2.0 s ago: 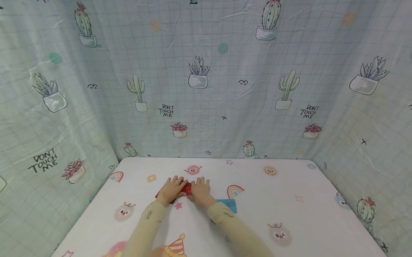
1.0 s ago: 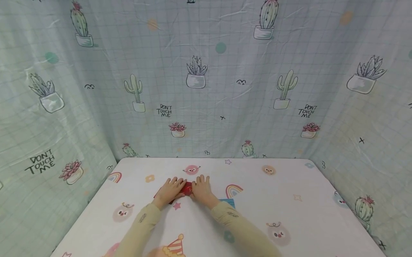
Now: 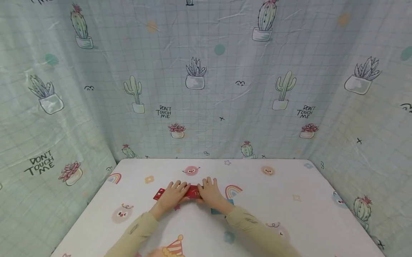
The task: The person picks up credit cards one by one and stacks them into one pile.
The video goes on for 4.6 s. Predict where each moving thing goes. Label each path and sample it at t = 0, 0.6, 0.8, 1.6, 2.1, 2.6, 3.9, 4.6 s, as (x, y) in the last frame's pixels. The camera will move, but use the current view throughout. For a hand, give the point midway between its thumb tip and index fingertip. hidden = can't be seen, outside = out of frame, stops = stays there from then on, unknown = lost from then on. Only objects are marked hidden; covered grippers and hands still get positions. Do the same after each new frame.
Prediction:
red VIP card: (192, 192) (197, 195) (199, 196) (207, 201) (212, 204) (217, 205) (224, 206) (224, 208)
left hand: (188, 193) (192, 196) (193, 197) (200, 202) (204, 205) (208, 206) (215, 207) unknown
right hand: (196, 194) (200, 197) (201, 198) (209, 203) (215, 205) (220, 206) (229, 207) (229, 207)

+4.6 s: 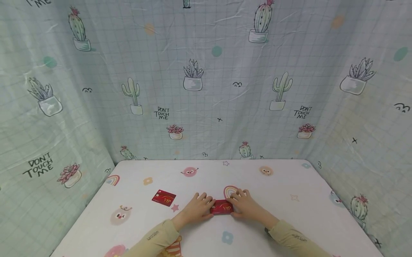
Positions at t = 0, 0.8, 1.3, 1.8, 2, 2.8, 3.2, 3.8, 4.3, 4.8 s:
right hand: (227, 208) (227, 208) (227, 208) (225, 207) (225, 207) (213, 206) (206, 204) (194, 201) (185, 201) (177, 200)

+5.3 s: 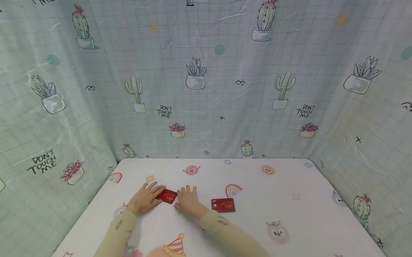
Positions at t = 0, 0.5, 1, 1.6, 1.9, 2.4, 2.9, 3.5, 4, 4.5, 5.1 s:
red VIP card: (166, 196) (167, 197) (167, 198) (168, 198) (168, 198) (173, 200) (179, 200) (185, 202) (193, 205) (201, 205) (210, 206)
left hand: (161, 195) (162, 196) (164, 198) (164, 199) (164, 198) (170, 200) (175, 201) (179, 204) (186, 208) (193, 209) (203, 209)
right hand: (175, 200) (174, 199) (172, 200) (171, 200) (171, 200) (176, 201) (181, 202) (187, 204) (194, 206) (202, 207) (213, 206)

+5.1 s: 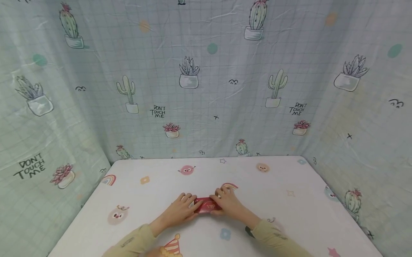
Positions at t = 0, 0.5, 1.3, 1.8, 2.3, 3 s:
red VIP card: (205, 205) (213, 203) (218, 200) (219, 200) (220, 202) (219, 204)
left hand: (199, 209) (206, 207) (210, 201) (211, 202) (212, 205) (211, 207)
right hand: (209, 206) (216, 204) (223, 201) (224, 200) (224, 202) (224, 205)

